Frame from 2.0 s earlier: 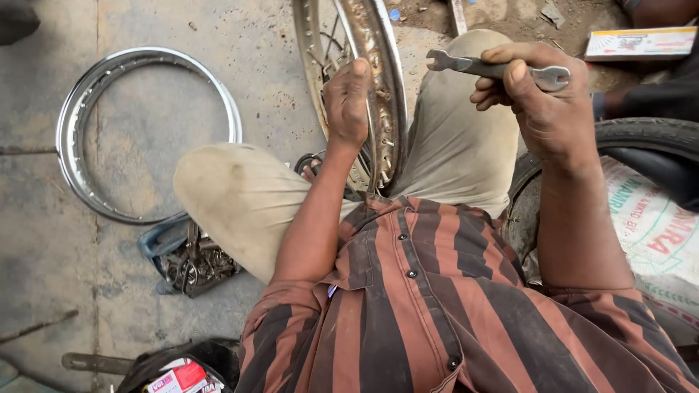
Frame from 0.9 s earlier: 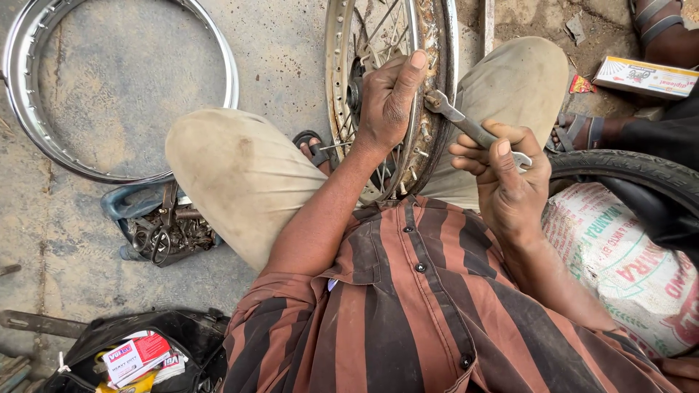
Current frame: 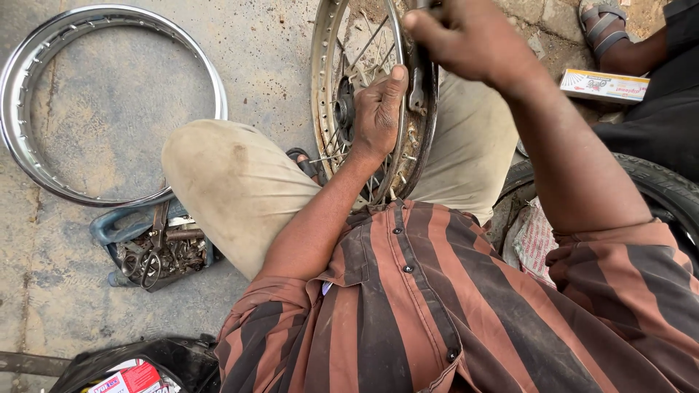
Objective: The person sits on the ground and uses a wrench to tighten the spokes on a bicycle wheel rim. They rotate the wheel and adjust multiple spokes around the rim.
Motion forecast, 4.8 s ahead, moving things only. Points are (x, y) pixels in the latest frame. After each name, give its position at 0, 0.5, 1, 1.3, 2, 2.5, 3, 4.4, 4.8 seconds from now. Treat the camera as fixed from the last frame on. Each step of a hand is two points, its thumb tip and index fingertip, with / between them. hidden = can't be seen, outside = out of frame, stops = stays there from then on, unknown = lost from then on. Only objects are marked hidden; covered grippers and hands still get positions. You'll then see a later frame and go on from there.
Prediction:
flat steel open-ended wrench: (418, 55) (443, 155) (394, 160) (507, 109) (473, 130) (464, 134) (447, 131) (459, 136) (451, 131)
rusty spoked wheel: (374, 98) (371, 101) (385, 61) (376, 93) (375, 87) (371, 86) (362, 89) (354, 92) (355, 88)
left hand: (391, 76)/(401, 104) (381, 76)/(393, 110) (370, 63)/(391, 65) (357, 63)/(367, 67) (375, 85)/(352, 66) (354, 57)/(367, 72) (337, 61)/(357, 78) (330, 67)/(339, 72) (330, 63)/(343, 71)
right hand: (417, 25)/(429, 30) (449, 189)/(454, 171) (387, 169)/(403, 154) (571, 48)/(545, 57) (407, 110)/(420, 100) (411, 116)/(421, 100) (391, 116)/(400, 102) (395, 133)/(403, 107) (388, 117)/(393, 97)

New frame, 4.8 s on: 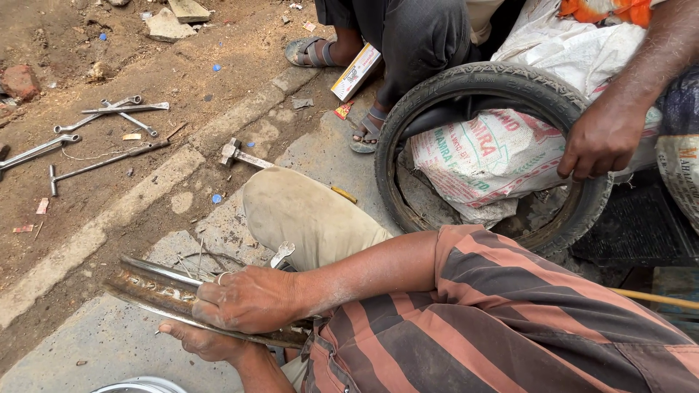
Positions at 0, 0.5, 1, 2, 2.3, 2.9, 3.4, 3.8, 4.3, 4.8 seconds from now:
flat steel open-ended wrench: (269, 269) (269, 271) (271, 265) hidden hidden hidden hidden hidden (260, 247) (326, 295)
rusty spoked wheel: (205, 305) (204, 305) (210, 297) (203, 326) (200, 324) (198, 324) (202, 327) (189, 297) (199, 294) (184, 305)
left hand: (164, 328)/(190, 302) (163, 329)/(199, 300) (191, 291)/(176, 296) (172, 315)/(216, 295) (171, 313)/(215, 297) (167, 316)/(211, 296) (174, 319)/(219, 303) (177, 315)/(200, 286) (163, 316)/(195, 290) (166, 326)/(208, 317)
right hand: (217, 324)/(207, 310) (214, 325)/(212, 309) (219, 308)/(214, 295) (203, 326)/(205, 318) (199, 314)/(214, 303) (199, 320)/(206, 313) (201, 325)/(212, 314) (200, 316)/(213, 304) (237, 312)/(220, 308) (301, 273)/(308, 277)

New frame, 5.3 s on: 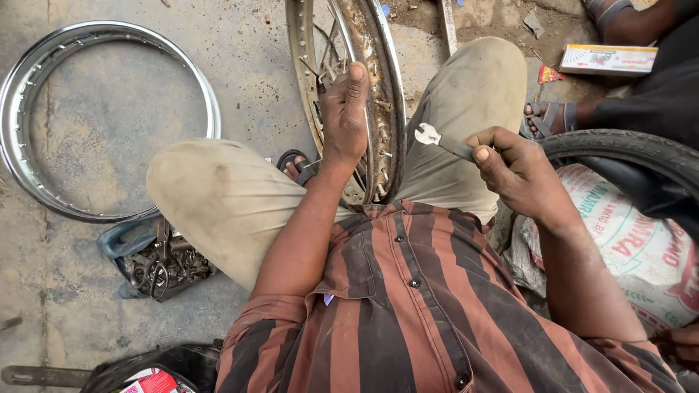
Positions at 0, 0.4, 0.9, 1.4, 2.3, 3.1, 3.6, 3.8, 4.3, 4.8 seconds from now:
flat steel open-ended wrench: (467, 153) (442, 127) (423, 127) (380, 132) (374, 170) (426, 67) (337, 150) (394, 166) (435, 76) (375, 113)
rusty spoked wheel: (349, 93) (350, 100) (343, 94) (359, 60) (356, 85) (350, 103) (346, 81) (346, 99) (354, 95) (368, 79)
left hand: (352, 74)/(359, 110) (357, 72)/(364, 108) (348, 80)/(356, 116) (337, 74)/(356, 90) (334, 77)/(366, 98) (324, 71)/(345, 104) (318, 84)/(362, 76) (322, 80)/(358, 97) (327, 79)/(362, 79) (326, 75)/(351, 75)
right hand: (476, 150)/(467, 150) (451, 122)/(443, 126) (448, 126)/(435, 129) (364, 154)/(341, 120) (359, 229)/(347, 214) (480, 31)/(480, 10) (312, 169)/(311, 156) (388, 218)/(373, 201) (492, 50)/(476, 35) (321, 176)/(328, 159)

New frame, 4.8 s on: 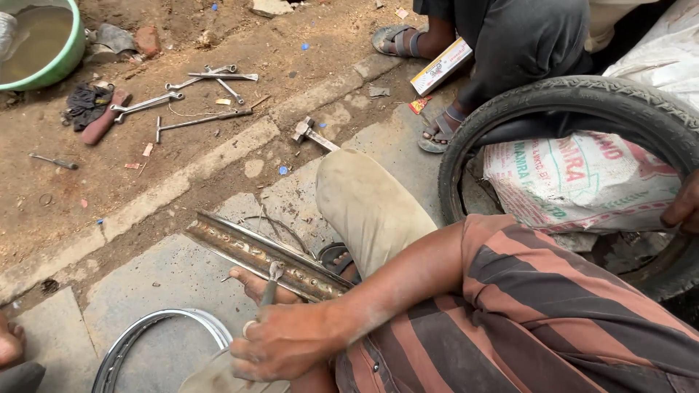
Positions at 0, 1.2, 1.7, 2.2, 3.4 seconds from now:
flat steel open-ended wrench: (268, 300) (314, 299) (242, 247) (309, 295) (318, 298)
rusty spoked wheel: (271, 262) (262, 275) (262, 279) (262, 271) (268, 305)
left hand: (237, 290)/(261, 266) (232, 287)/(263, 264) (229, 291)/(258, 264) (222, 291)/(246, 260) (241, 303)/(254, 265)
right hand: (258, 376)/(256, 360) (351, 327)/(343, 328) (220, 216)/(225, 228) (352, 255)/(344, 257) (350, 314)/(348, 309)

